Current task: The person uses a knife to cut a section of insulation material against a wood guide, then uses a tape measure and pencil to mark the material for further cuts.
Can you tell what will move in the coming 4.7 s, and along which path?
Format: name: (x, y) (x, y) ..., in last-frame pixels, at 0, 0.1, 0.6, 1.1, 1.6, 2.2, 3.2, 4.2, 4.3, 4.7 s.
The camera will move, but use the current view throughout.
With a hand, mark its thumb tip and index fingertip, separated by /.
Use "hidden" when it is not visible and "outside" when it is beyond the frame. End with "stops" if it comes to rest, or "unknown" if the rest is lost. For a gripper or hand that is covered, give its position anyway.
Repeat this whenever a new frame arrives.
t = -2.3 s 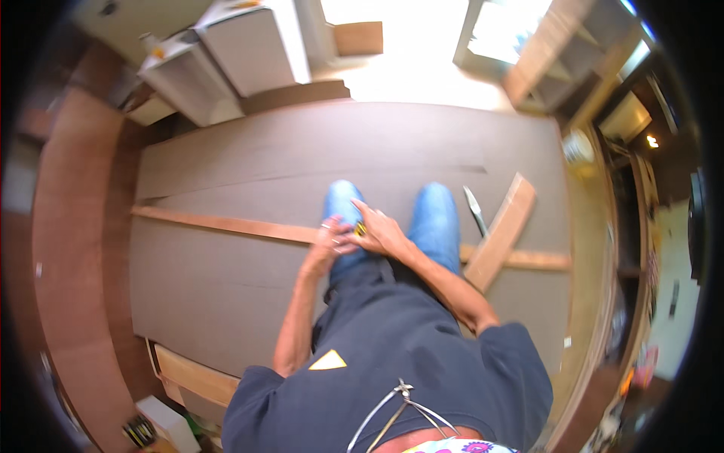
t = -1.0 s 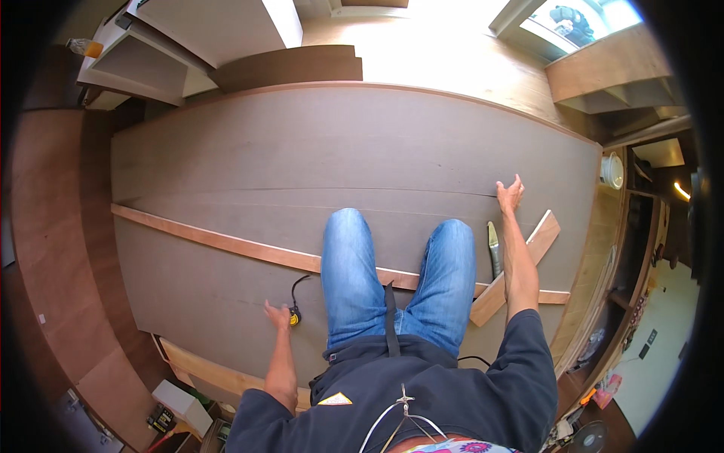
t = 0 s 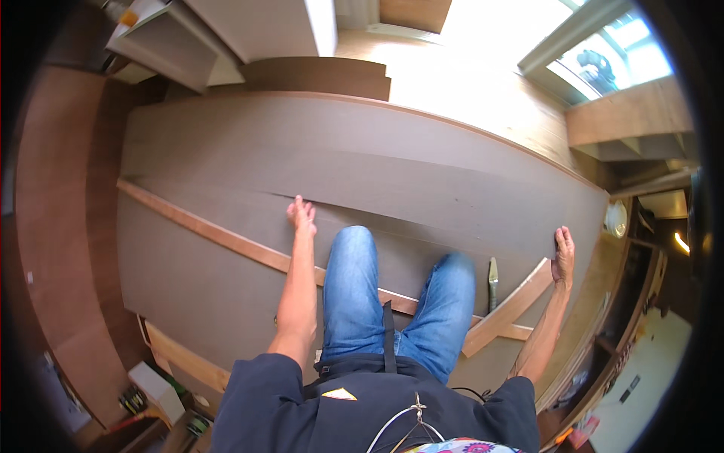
flexible grey sheet strip: (396, 189) (404, 190) (410, 197) (321, 186) (300, 212) (378, 234) (177, 61) hidden hidden hidden
left hand: (298, 195)/(292, 203) (294, 195)/(292, 201) (278, 181)/(278, 180) (295, 218)/(283, 216) (311, 246)/(298, 233) (255, 242)/(282, 226) (88, 126)/(93, 121) unknown
right hand: (558, 232)/(555, 224) (570, 235)/(566, 227) (511, 268)/(500, 258) (423, 258)/(398, 241) (451, 261)/(431, 250) (499, 336)/(486, 325) (523, 147)/(509, 139) unknown

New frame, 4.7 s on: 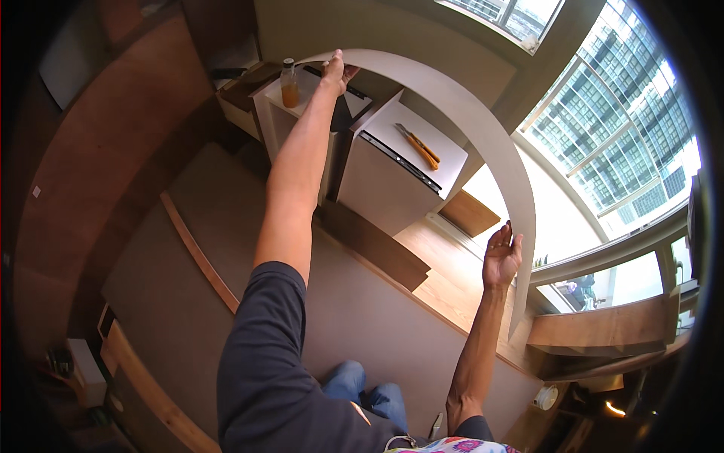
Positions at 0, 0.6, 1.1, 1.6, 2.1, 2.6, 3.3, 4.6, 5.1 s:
flexible grey sheet strip: (452, 102) (429, 136) (410, 133) (427, 147) (455, 180) stops
left hand: (340, 49)/(344, 51) (372, 120)/(359, 117) (355, 234)/(344, 224) (349, 324)/(339, 315) (334, 349)/(324, 339) (307, 376)/(297, 363) (271, 408)/(260, 399) (264, 398)/(265, 394) (259, 403)/(260, 399)
right hand: (523, 236)/(517, 224) (483, 202)/(476, 200) (456, 189)/(449, 194) (463, 220)/(454, 215) (527, 452)/outside outside unknown

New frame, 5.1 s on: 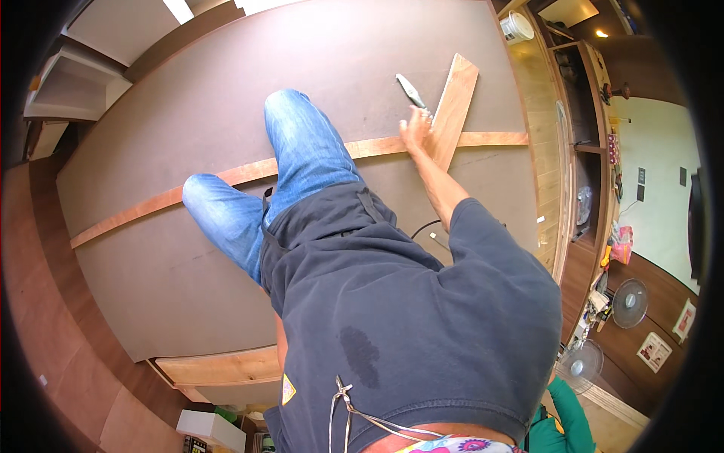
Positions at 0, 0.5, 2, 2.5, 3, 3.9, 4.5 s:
yellow tape measure: hidden hidden hidden (310, 286) (278, 293) (213, 201) (172, 230)
long wooden guide strip: (255, 171) (255, 171) (228, 119) (228, 84) (225, 74) (91, 155) (91, 155)
short wooden plank: (451, 111) (444, 106) (406, 36) (406, 36) (406, 36) (406, 36) hidden
left hand: (248, 266)/(247, 262) (253, 267)/(251, 264) (313, 282)/(299, 284) (315, 279)/(302, 285) (272, 286)/(270, 294) (204, 201)/(204, 188) (168, 243)/(169, 228)
right hand: (403, 121)/(412, 107) (418, 126)/(452, 128) (339, 94)/(329, 75) (361, 65)/(353, 46) (308, 55)/(301, 39) (202, 193)/(197, 190) (161, 220)/(154, 216)

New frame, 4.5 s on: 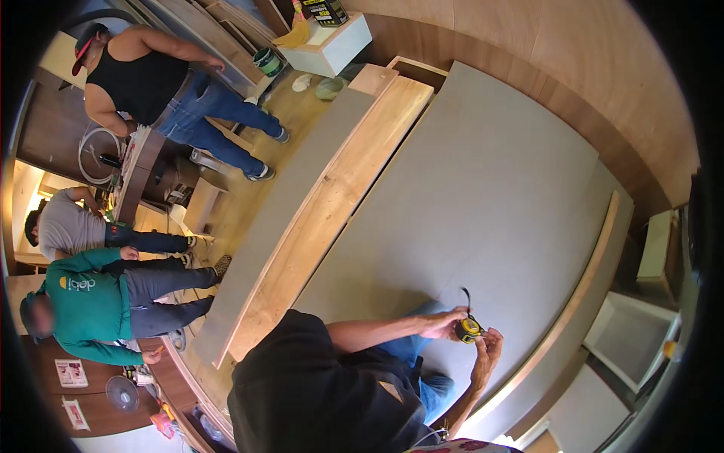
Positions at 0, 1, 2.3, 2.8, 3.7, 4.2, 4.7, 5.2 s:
yellow tape measure: (467, 330) (552, 324) (491, 207) (484, 211) (522, 142) (526, 130) (526, 127) (530, 125)
yellow pencil: hidden hidden hidden (691, 238) (587, 224) (568, 186) (568, 189) (590, 192)
left hand: (467, 314)/(474, 317) (554, 324)/(547, 321) (501, 208)/(493, 211) (492, 212)/(482, 216) (527, 146)/(522, 146) (532, 133)/(526, 132) stops
right hand: (479, 338)/(490, 330) (596, 324)/(601, 320) unknown

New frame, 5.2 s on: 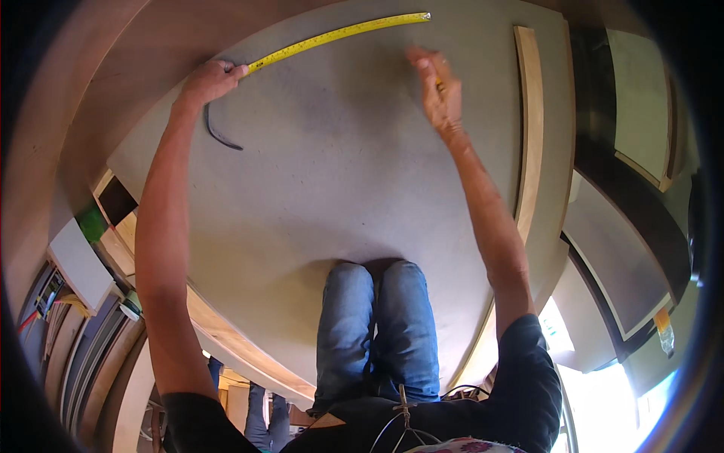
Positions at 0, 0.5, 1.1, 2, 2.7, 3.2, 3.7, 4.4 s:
yellow pencil: (438, 84) (363, 12) (356, 11) (358, 11) (356, 10) (355, 14) (383, 15) (393, 182)
right hand: (416, 60)/(410, 52) (349, 5)/(348, 12) (338, 2)/(360, 11) (337, 5)/(357, 13) (341, 3)/(353, 13) (335, 6)/(352, 16) (366, 8)/(374, 12) (391, 184)/(387, 171)

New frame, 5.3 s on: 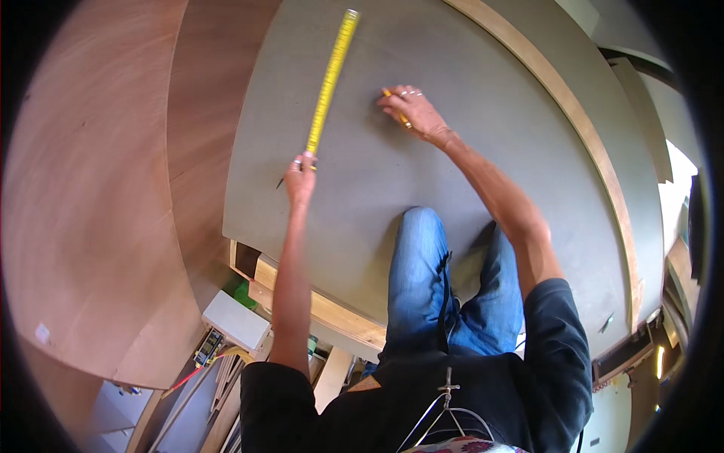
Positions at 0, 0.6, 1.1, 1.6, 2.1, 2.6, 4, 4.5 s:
yellow tape measure: (307, 164) (376, 256) (384, 250) (537, 268) (531, 258) (505, 263) (505, 278) (503, 277)
yellow pencil: (396, 108) (563, 265) (536, 278) (538, 295) (539, 310) (539, 325) (543, 257) (541, 256)
left hand: (307, 153)/(311, 161) (374, 251)/(377, 252) (387, 239)/(392, 236) (551, 260)/(550, 256) (543, 249)/(543, 252) (515, 259)/(514, 259) (516, 268)/(514, 267) (514, 267)/(512, 267)
right hand: (393, 113)/(388, 106) (567, 258)/(568, 253) (541, 277)/(542, 275) (538, 301)/(539, 296) (540, 312)/(540, 307) (545, 320)/(545, 314) (547, 252)/(548, 252) (546, 252)/(545, 252)

